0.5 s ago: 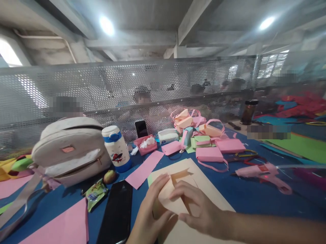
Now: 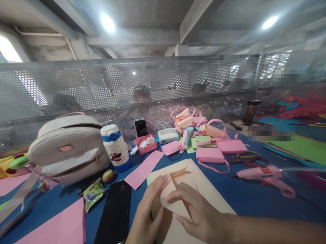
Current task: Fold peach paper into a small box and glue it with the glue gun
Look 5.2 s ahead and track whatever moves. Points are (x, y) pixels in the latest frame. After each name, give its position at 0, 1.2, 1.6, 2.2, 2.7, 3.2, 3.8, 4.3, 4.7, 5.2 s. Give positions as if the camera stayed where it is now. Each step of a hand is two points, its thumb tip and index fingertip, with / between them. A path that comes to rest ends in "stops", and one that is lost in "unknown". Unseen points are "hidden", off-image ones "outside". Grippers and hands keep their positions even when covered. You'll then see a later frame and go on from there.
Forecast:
folded peach paper: (176, 190) (174, 184) (172, 185) (174, 185) (174, 186) (174, 187) (171, 185) (172, 187) (172, 189) (172, 186)
right hand: (181, 218)/(169, 205) (176, 208)/(174, 199) (174, 206)/(175, 197) (175, 205)/(171, 202) (175, 201)/(170, 201) (174, 203)/(174, 203) (180, 197)/(180, 195) (179, 202)/(181, 199) (179, 213)/(173, 204) (176, 203)/(174, 197)

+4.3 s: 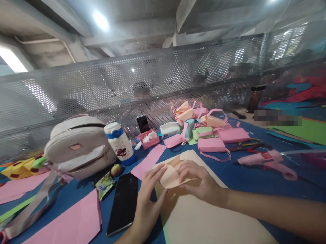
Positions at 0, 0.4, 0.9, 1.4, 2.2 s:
left hand: (167, 186)/(168, 170) (168, 187)/(167, 170) (170, 189)/(166, 170) (175, 191)/(175, 189) (176, 187)/(172, 202)
right hand: (178, 188)/(180, 185) (178, 197)/(173, 189) (176, 188)/(174, 184) (176, 187)/(177, 188) (176, 189)/(185, 194)

